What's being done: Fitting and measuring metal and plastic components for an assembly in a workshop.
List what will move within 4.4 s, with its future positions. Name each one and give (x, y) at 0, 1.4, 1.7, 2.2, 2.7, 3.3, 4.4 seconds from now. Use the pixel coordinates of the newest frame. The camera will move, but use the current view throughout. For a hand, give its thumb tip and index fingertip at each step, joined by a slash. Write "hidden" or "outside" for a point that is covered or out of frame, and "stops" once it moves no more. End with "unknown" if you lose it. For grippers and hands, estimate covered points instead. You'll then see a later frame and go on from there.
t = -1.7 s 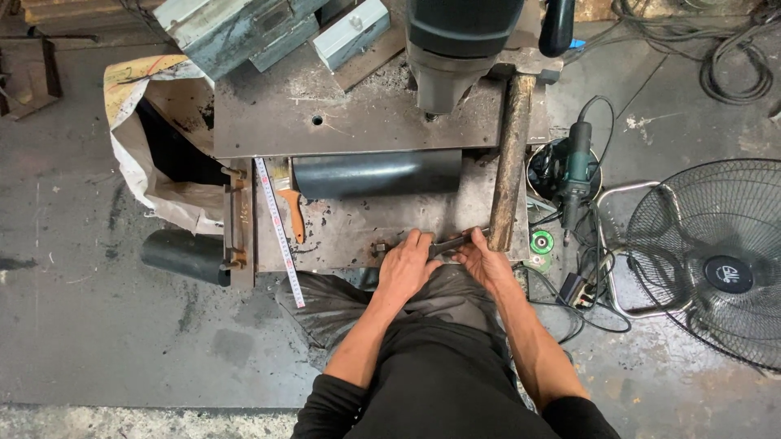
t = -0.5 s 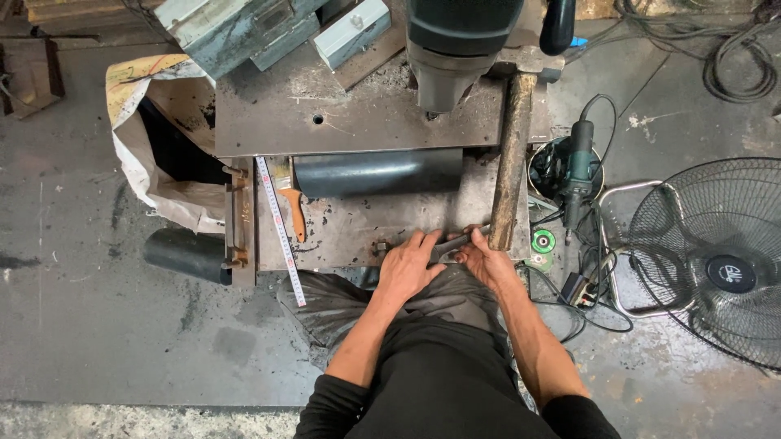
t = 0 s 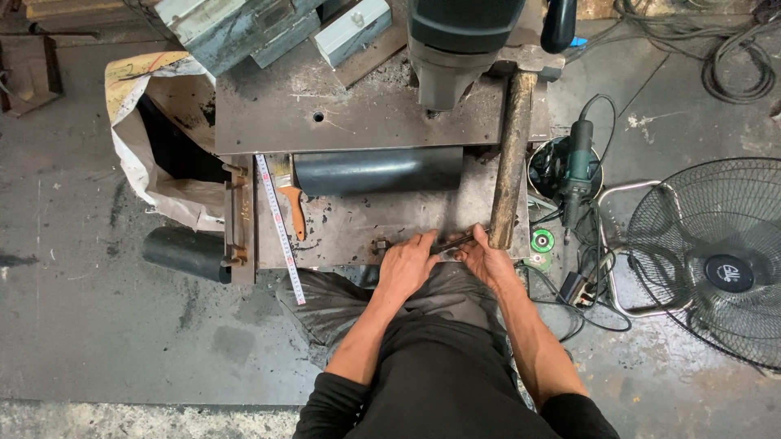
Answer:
left hand: (436, 259)/(432, 228) (437, 247)/(422, 210) (437, 251)/(428, 223) (429, 258)/(428, 237) (430, 262)/(426, 235) stops

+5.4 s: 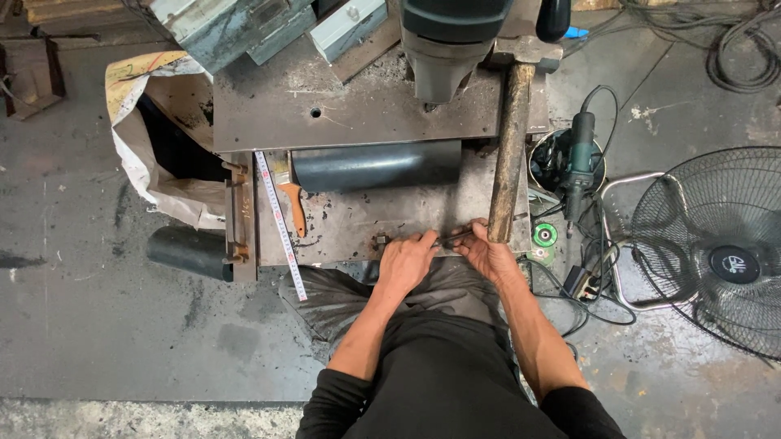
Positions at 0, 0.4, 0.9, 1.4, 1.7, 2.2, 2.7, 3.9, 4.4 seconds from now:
left hand: (436, 249)/(429, 238) (444, 262)/(432, 228) (450, 263)/(430, 223) (446, 262)/(429, 220) (446, 262)/(429, 221) (446, 261)/(430, 220) (446, 260)/(429, 220) (436, 245)/(429, 231) (426, 250)/(434, 229)

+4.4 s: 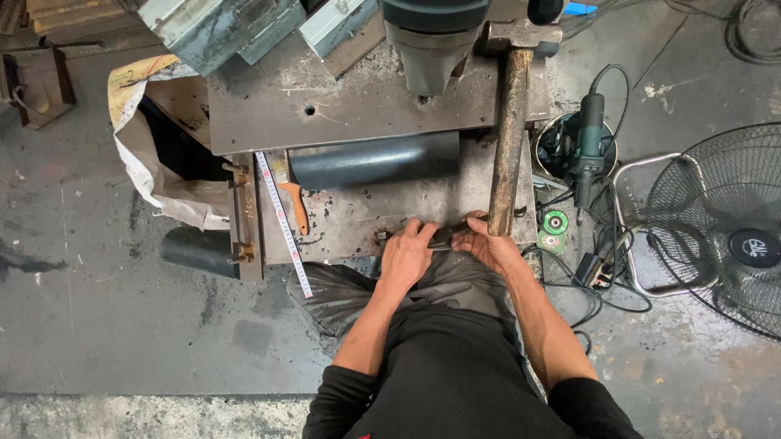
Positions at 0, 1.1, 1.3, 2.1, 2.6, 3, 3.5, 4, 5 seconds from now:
left hand: (428, 245)/(435, 224) (449, 249)/(428, 210) (449, 248)/(428, 210) (446, 247)/(428, 208) (437, 239)/(424, 224) (437, 238)/(425, 228) (449, 248)/(431, 225) (444, 246)/(433, 216) (431, 248)/(429, 226)

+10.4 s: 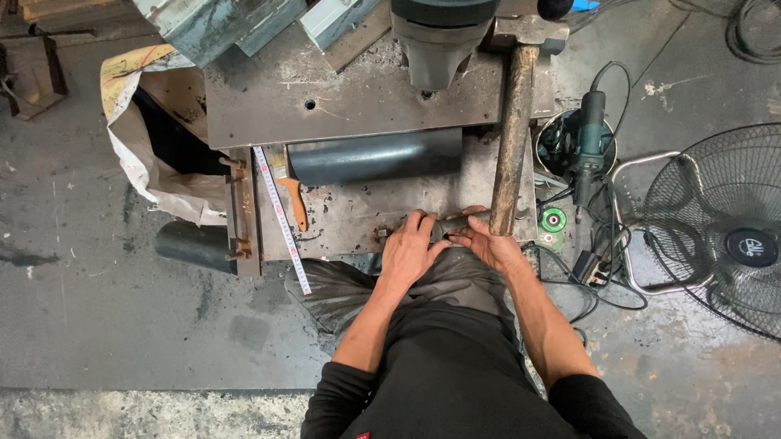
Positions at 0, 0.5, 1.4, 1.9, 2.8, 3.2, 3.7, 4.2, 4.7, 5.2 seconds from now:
left hand: (445, 244)/(432, 215) (446, 249)/(432, 211) (439, 240)/(431, 218) (439, 244)/(431, 216) (444, 242)/(434, 209) (441, 235)/(427, 203) (439, 233)/(425, 208) (431, 229)/(423, 211) (436, 228)/(424, 209) (438, 230)/(427, 217)
right hand: (472, 218)/(464, 213) (471, 220)/(467, 220) (471, 219)/(468, 217) (472, 220)/(465, 210) (478, 213)/(466, 210) (487, 208)/(473, 209) (486, 209)/(473, 209) (481, 199)/(452, 211) (484, 201)/(472, 226) (480, 211)/(471, 211)

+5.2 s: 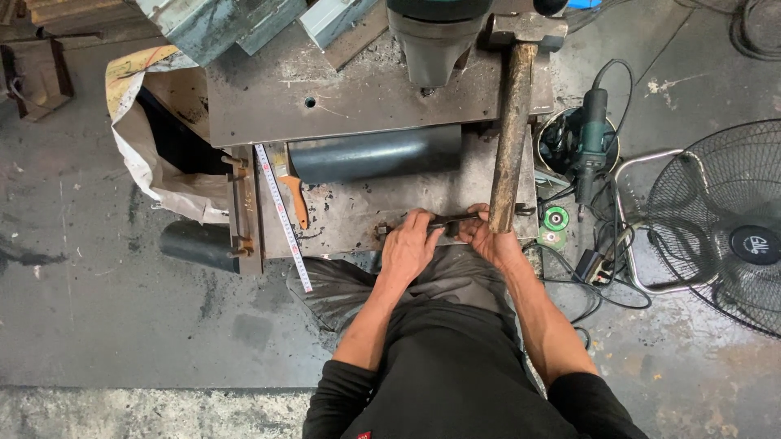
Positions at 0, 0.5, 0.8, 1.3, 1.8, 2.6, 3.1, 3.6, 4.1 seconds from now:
steel open-ended wrench: (475, 215) (475, 214) (475, 214) (475, 218) (475, 221) (468, 220) (448, 205) (291, 141) (266, 85)
wooden-handled sledgehammer: (514, 118) (514, 118) (514, 118) (514, 118) (514, 118) (514, 118) (514, 118) (521, 99) (494, 71)
left hand: (440, 230)/(428, 217) (439, 232)/(428, 218) (439, 232)/(428, 217) (439, 230)/(427, 200) (445, 232)/(429, 208) (445, 239)/(435, 214) (423, 238)/(411, 224) (294, 181)/(275, 182) (279, 118)/(258, 108)
right hand: (482, 211)/(473, 212) (477, 212)/(468, 208) (475, 212)/(466, 207) (489, 206)/(472, 210) (476, 218)/(470, 212) (471, 221)/(463, 214) (525, 202)/(494, 207) (506, 183)/(507, 170) (644, 29)/outside

